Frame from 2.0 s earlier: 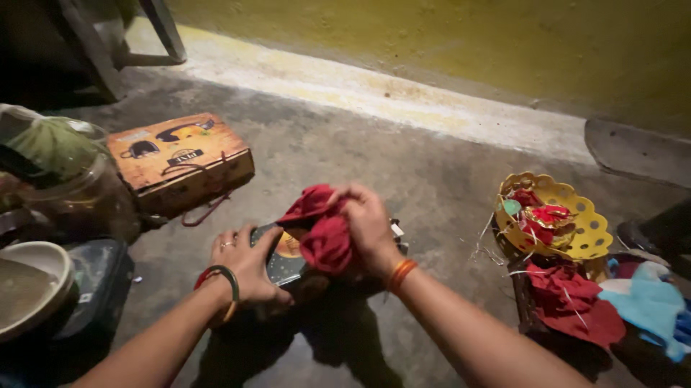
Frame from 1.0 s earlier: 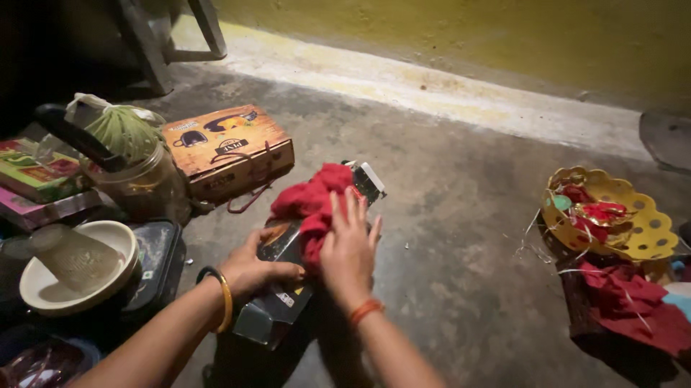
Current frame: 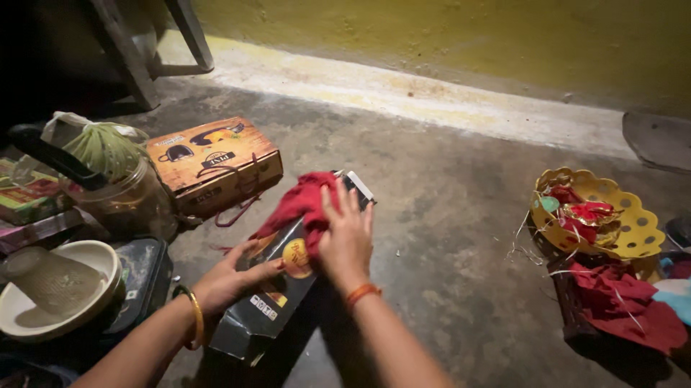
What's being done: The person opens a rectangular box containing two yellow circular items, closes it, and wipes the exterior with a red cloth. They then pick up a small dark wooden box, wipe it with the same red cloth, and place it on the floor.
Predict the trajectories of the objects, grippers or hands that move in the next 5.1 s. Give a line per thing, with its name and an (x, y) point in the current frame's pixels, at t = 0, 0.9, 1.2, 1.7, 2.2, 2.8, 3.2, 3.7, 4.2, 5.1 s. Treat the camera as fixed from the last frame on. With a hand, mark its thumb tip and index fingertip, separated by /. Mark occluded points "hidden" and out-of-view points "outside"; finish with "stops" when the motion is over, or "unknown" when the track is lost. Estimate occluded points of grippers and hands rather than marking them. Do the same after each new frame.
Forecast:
black printed cardboard box: (289, 269) (300, 285) (284, 266) (285, 269) (281, 279) (300, 259) (280, 267) (275, 263) (280, 260) (241, 227)
large dark red wiping cloth: (304, 208) (325, 210) (344, 190) (324, 209) (288, 231) (235, 242) (311, 203) (249, 224) (368, 220) (405, 266)
left hand: (276, 261)/(260, 245) (288, 349)/(268, 248) (269, 332)/(288, 253) (245, 317)/(203, 236) (244, 325)/(209, 250) (230, 316)/(211, 258) (247, 321)/(209, 245) (246, 311)/(212, 243) (251, 307)/(214, 245) (199, 256)/(203, 248)
right hand: (332, 232)/(322, 188) (329, 249)/(312, 217) (341, 213)/(327, 176) (294, 226)/(288, 215) (287, 238)/(276, 219) (216, 267)/(210, 251) (316, 213)/(304, 193) (281, 247)/(261, 222) (395, 213)/(399, 192) (274, 244)/(304, 219)

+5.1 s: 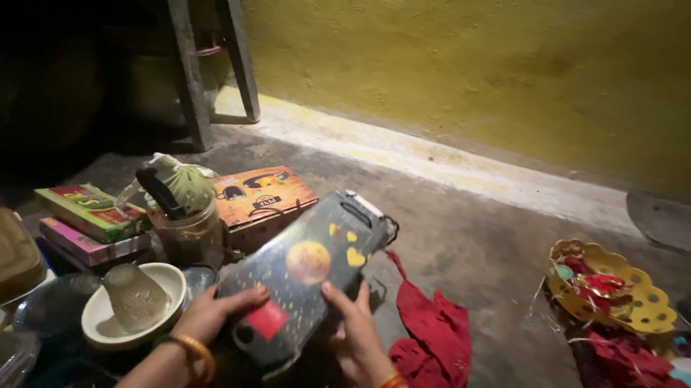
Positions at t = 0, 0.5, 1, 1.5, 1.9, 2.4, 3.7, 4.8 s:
black printed cardboard box: (308, 269) (300, 191) (271, 192) (264, 202) stops
green and red incense box: (92, 210) (92, 210) (92, 210) (92, 210) (92, 210) (92, 210) (114, 213) outside
left hand: (261, 292)/(261, 286) (278, 247)/(248, 234) (267, 243)/(225, 243) (268, 250)/(239, 248) (260, 252)/(248, 244) (89, 214)/(84, 210) (96, 206)/(76, 219) (25, 260)/(28, 269)
right hand: (327, 288)/(348, 267) (320, 204)/(356, 222) (279, 202)/(318, 212) (293, 220)/(315, 218) (279, 252)/(284, 251) (169, 247)/(160, 241) (176, 245)/(167, 240) (172, 266)/(160, 261)

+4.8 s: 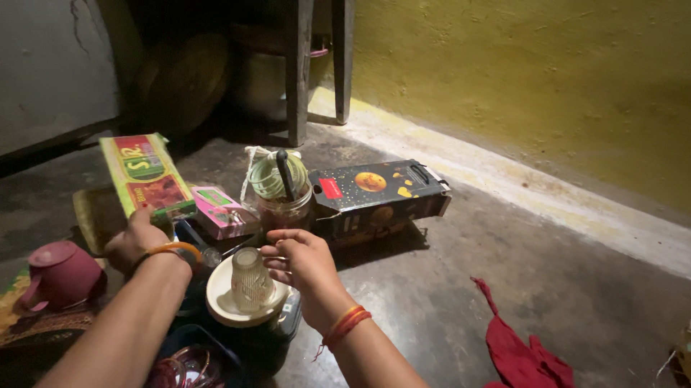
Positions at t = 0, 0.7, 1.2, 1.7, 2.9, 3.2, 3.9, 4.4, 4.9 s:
green and red incense box: (146, 175) (124, 199) (132, 204) stops
small dark wooden box: hidden hidden hidden hidden outside outside outside outside (509, 319)
orange-red cloth strip: hidden hidden hidden hidden outside outside outside outside (517, 333)
left hand: (160, 212)/(159, 221) (146, 236)/(145, 257) (178, 230)/(177, 249) (219, 206)/(215, 221) (586, 359)/(589, 364) outside outside outside (495, 377)/(489, 362)
right hand: (283, 243)/(271, 236) (297, 261)/(284, 253) (287, 255)/(275, 247) (286, 231)/(274, 224) (663, 359)/(651, 348) outside outside (661, 376)/outside (523, 303)/(522, 307)

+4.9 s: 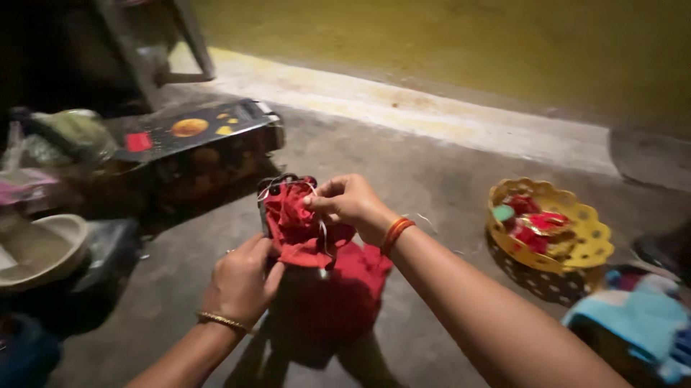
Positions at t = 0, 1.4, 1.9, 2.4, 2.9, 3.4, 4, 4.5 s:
small dark wooden box: (289, 216) (204, 287) (216, 297) stops
orange-red cloth strip: (302, 226) (199, 292) (203, 189) (266, 250) (254, 260) (250, 251) (271, 244) (298, 210)
left hand: (280, 265)/(274, 254) (191, 330)/(185, 323) (146, 181)/(158, 178) (234, 210)/(241, 209) (241, 241)/(227, 240) (193, 255)/(195, 250) (225, 240)/(234, 225) (255, 267)/(264, 248)
right hand: (305, 201)/(311, 205) (219, 303)/(192, 280) (247, 142)/(250, 147) (263, 239)/(262, 207) (253, 229)/(247, 231) (296, 209)/(287, 192) (306, 193)/(309, 195) (350, 187)/(343, 182)

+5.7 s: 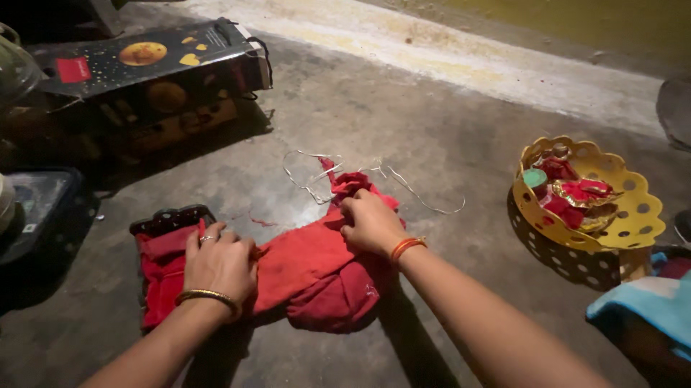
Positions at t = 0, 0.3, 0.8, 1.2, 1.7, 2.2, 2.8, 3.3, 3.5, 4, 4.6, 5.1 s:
orange-red cloth strip: (300, 259) (306, 260) (282, 244) (213, 254) (164, 322) (178, 296) (212, 282) (283, 244) (282, 252) (259, 249) stops
small folded maroon cloth: (167, 244) (167, 244) (167, 244) (167, 244) (167, 244) (167, 244) (167, 244) (167, 244) (167, 244) (172, 248) (146, 225) (236, 232)
left hand: (254, 258)/(250, 249) (261, 260)/(254, 250) (220, 211)/(219, 211) (166, 198)/(156, 200) (226, 202)/(201, 188) (196, 160)/(221, 155) (221, 187)/(217, 198) (262, 224)/(226, 194) (218, 229)/(202, 198) (164, 268)/(164, 239) (136, 221)/(135, 219) (218, 231)/(210, 214)
right hand: (345, 228)/(346, 215) (350, 227)/(348, 220) (337, 184)/(336, 177) (319, 174)/(311, 172) (246, 200)/(248, 172) (249, 182)/(256, 156) (281, 202)/(292, 177) (326, 218)/(327, 191) (330, 214)/(336, 193) (230, 233)/(225, 218) (206, 235)/(214, 229) (250, 232)/(258, 201)

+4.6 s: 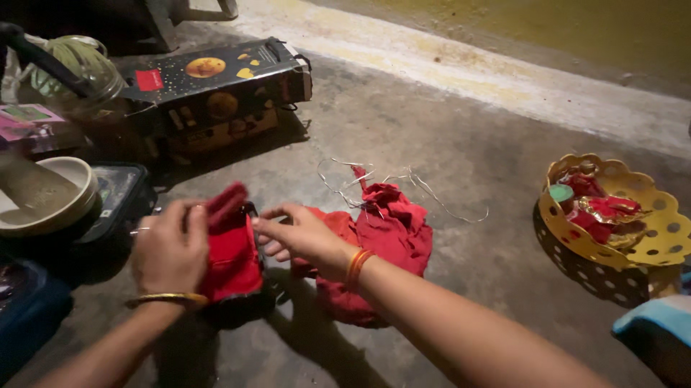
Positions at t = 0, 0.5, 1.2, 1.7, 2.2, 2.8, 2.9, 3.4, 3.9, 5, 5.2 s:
small dark wooden box: (232, 264) (232, 264) (232, 264) (232, 264) (232, 264) (232, 264) (232, 264) (232, 264) (232, 264) (255, 206) (278, 195)
small folded maroon cloth: (223, 205) (295, 214) (323, 216) (338, 229) (335, 239) stops
bright red velvet cloth: (231, 264) (231, 264) (231, 264) (231, 264) (231, 264) (229, 267) (227, 268) (292, 69) (298, 155) (291, 271) (291, 271)
left hand: (200, 208)/(198, 207) (264, 222)/(256, 207) (283, 217)/(276, 216) (304, 251)/(291, 231) (263, 226)/(265, 213) (209, 260)/(209, 256) (209, 252)/(202, 252) (250, 45)/(238, 16) (235, 131)/(234, 115) (257, 255)/(252, 241) (268, 254)/(264, 236)
right hand: (257, 223)/(260, 220) (292, 223)/(298, 198) (342, 225)/(331, 198) (349, 238)/(348, 226) (327, 223)/(324, 214) (290, 243)/(281, 240) (290, 242)/(281, 239) (283, 141)/(297, 87) (301, 144)/(292, 141) (367, 231)/(381, 207) (390, 245)/(398, 233)

